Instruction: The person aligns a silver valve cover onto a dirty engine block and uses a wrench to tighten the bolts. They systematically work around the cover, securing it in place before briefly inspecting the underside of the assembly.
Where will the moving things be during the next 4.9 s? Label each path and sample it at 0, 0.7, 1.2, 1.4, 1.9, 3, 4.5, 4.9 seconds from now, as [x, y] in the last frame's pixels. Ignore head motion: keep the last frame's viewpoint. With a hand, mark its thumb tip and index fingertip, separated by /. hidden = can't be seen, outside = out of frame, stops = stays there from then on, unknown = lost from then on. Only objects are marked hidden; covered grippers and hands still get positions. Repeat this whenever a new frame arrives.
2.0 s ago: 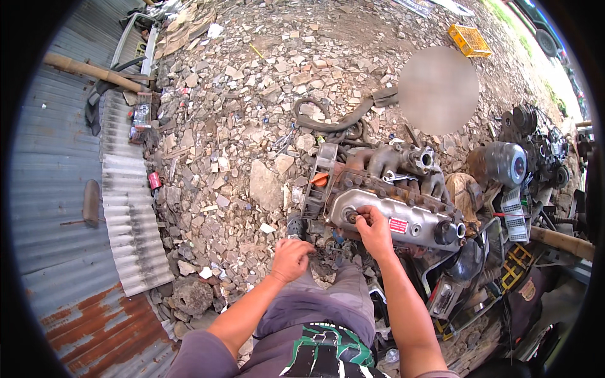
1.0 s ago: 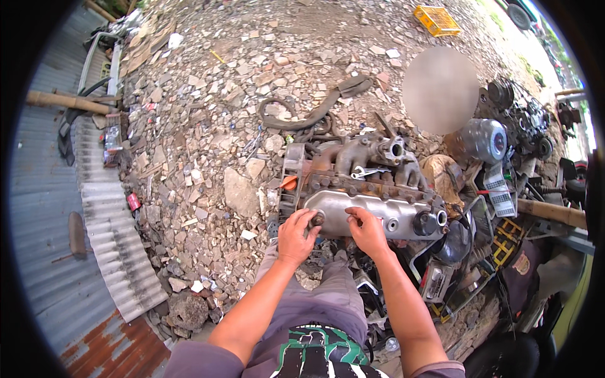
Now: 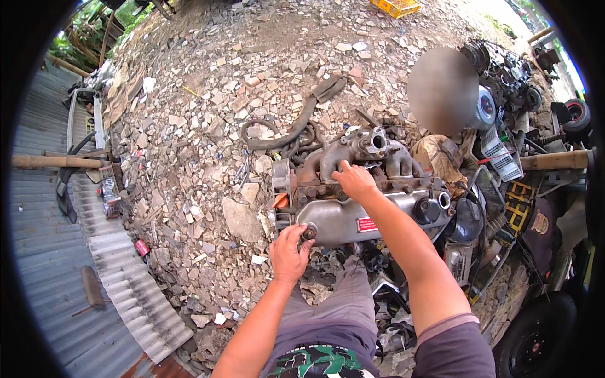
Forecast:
bunch of silver wrenches: [356, 170] [359, 167] [373, 254] [366, 262] [406, 252] [456, 211] [449, 211] [445, 212]
left hand: [313, 240]/[304, 227] [312, 240]/[301, 224] [362, 277]/[356, 254] [359, 279]/[357, 271] [391, 264]/[386, 259] [355, 209]/[352, 204] stops
right hand: [346, 183]/[338, 179] [363, 172]/[361, 161] [377, 251]/[381, 245] [371, 260]/[374, 251] [402, 254]/[392, 251] [447, 215]/[446, 214] [448, 219]/[453, 225] [445, 221]/[452, 223]

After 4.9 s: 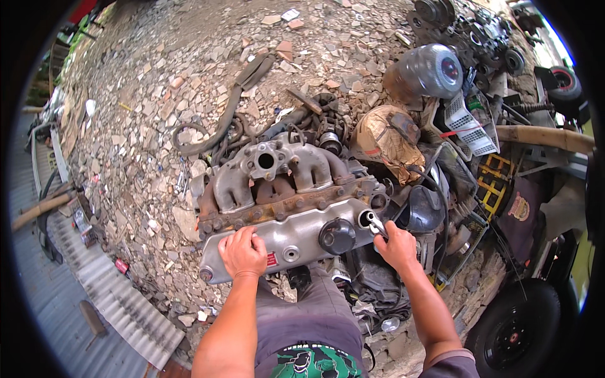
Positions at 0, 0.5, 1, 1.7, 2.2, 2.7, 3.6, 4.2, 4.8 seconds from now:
bunch of silver wrenches: [377, 226] [376, 228] [389, 241] [282, 326] [311, 325] [325, 350] [217, 308] [254, 331] [263, 339]
orange plastic cap: [199, 225] [199, 225] [199, 225] [199, 225] [199, 225] [199, 225] [198, 295] [238, 328] [248, 333]
left hand: [254, 237]/[254, 230] [251, 238]/[252, 232] [254, 232]/[253, 226] [193, 311]/[190, 304] [187, 295]/[184, 289] [206, 239]/[200, 227] [203, 295]/[207, 288] [205, 223]/[212, 221] [210, 220]/[210, 218]
right hand: [378, 236]/[389, 236] [376, 238]/[386, 235] [387, 249]/[392, 251] [280, 331]/[288, 329] [308, 330]/[314, 330] [320, 354]/[326, 357] [216, 314]/[218, 303] [250, 336]/[254, 330] [258, 341]/[262, 336]

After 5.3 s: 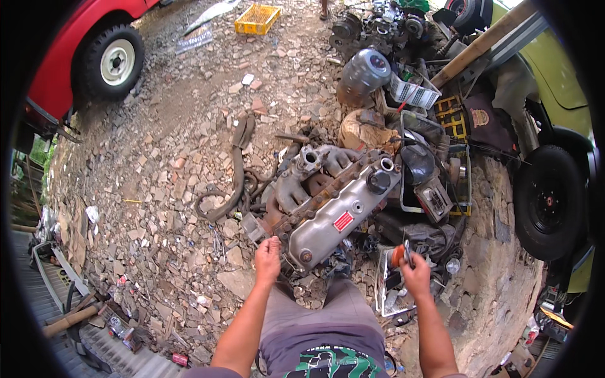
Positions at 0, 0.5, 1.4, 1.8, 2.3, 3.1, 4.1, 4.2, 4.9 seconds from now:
bunch of silver wrenches: [408, 254] [382, 156] [375, 161] [381, 167] [384, 152] [385, 162] [385, 158] [388, 158] [383, 163]
orange plastic cap: [398, 255] [384, 164] [384, 162] [384, 161] [386, 163] stops
left hand: [274, 239]/[279, 244] [282, 232]/[280, 239] [314, 214]/[310, 220] stops
right hand: [401, 262]/[404, 257] [389, 166]/[388, 159] [377, 167]/[381, 157] [388, 175]/[381, 164] [384, 160]/[387, 158] [396, 166]/[389, 160] [387, 165]/[394, 166] [391, 165]/[391, 162] [394, 167]/[387, 159]

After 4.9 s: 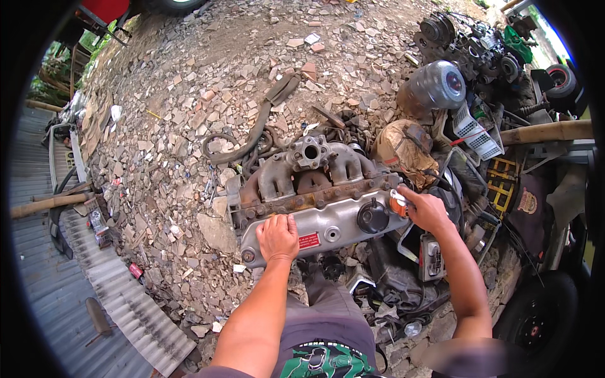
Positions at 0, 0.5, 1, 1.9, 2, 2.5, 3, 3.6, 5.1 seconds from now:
bunch of silver wrenches: [399, 198] [406, 197] [397, 197] [414, 242] [417, 262] [381, 288] [386, 310] stops
rusty valve cover nut: [248, 255] [248, 255] [248, 255] [248, 255] [248, 255] [253, 249] [254, 243] [246, 243] [247, 244]
left hand: [292, 216]/[287, 221] [293, 216]/[288, 221] [293, 215]/[288, 220] [303, 216]/[296, 215] [302, 227]/[296, 223] [247, 254]/[249, 247] [257, 247]/[253, 240] [254, 245]/[242, 241] [252, 247]/[248, 241]
right hand: [408, 210]/[406, 196] [405, 207]/[413, 209] [400, 207]/[407, 200] [410, 244]/[414, 251] [411, 263]/[414, 269] [378, 293]/[382, 296] [380, 313]/[379, 317] [375, 312]/[374, 318] [376, 318]/[376, 322]

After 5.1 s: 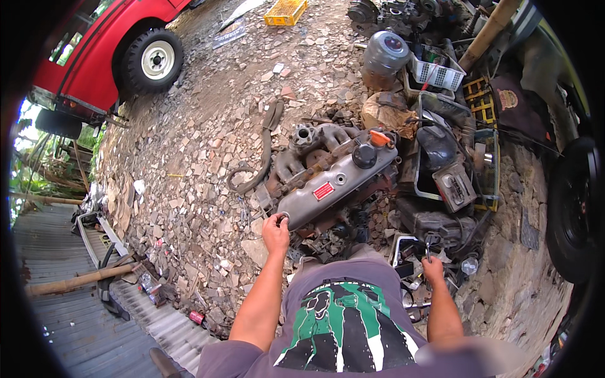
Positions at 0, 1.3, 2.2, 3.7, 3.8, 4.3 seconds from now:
bunch of silver wrenches: [428, 251] [431, 248] [434, 249] [367, 222] [313, 216] [288, 214]
left hand: [286, 219]/[282, 216] [287, 220]/[284, 215] [289, 214]/[281, 219] [292, 224]/[283, 211] [285, 228]/[275, 213] [238, 278]/[232, 272]
right hand: [424, 259]/[426, 265] [427, 253]/[429, 259] [429, 255]/[432, 261] [379, 231]/[382, 232] [313, 223]/[315, 215] [296, 219]/[295, 211]

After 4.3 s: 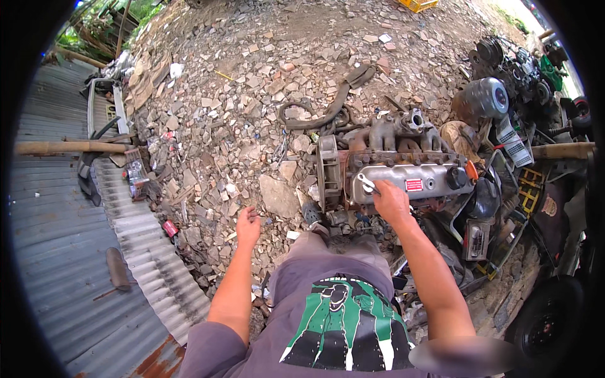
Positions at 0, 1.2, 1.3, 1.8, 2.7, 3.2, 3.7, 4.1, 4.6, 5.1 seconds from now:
left hand: [260, 217]/[254, 207] [251, 244]/[250, 240] [251, 243]/[250, 239] stops

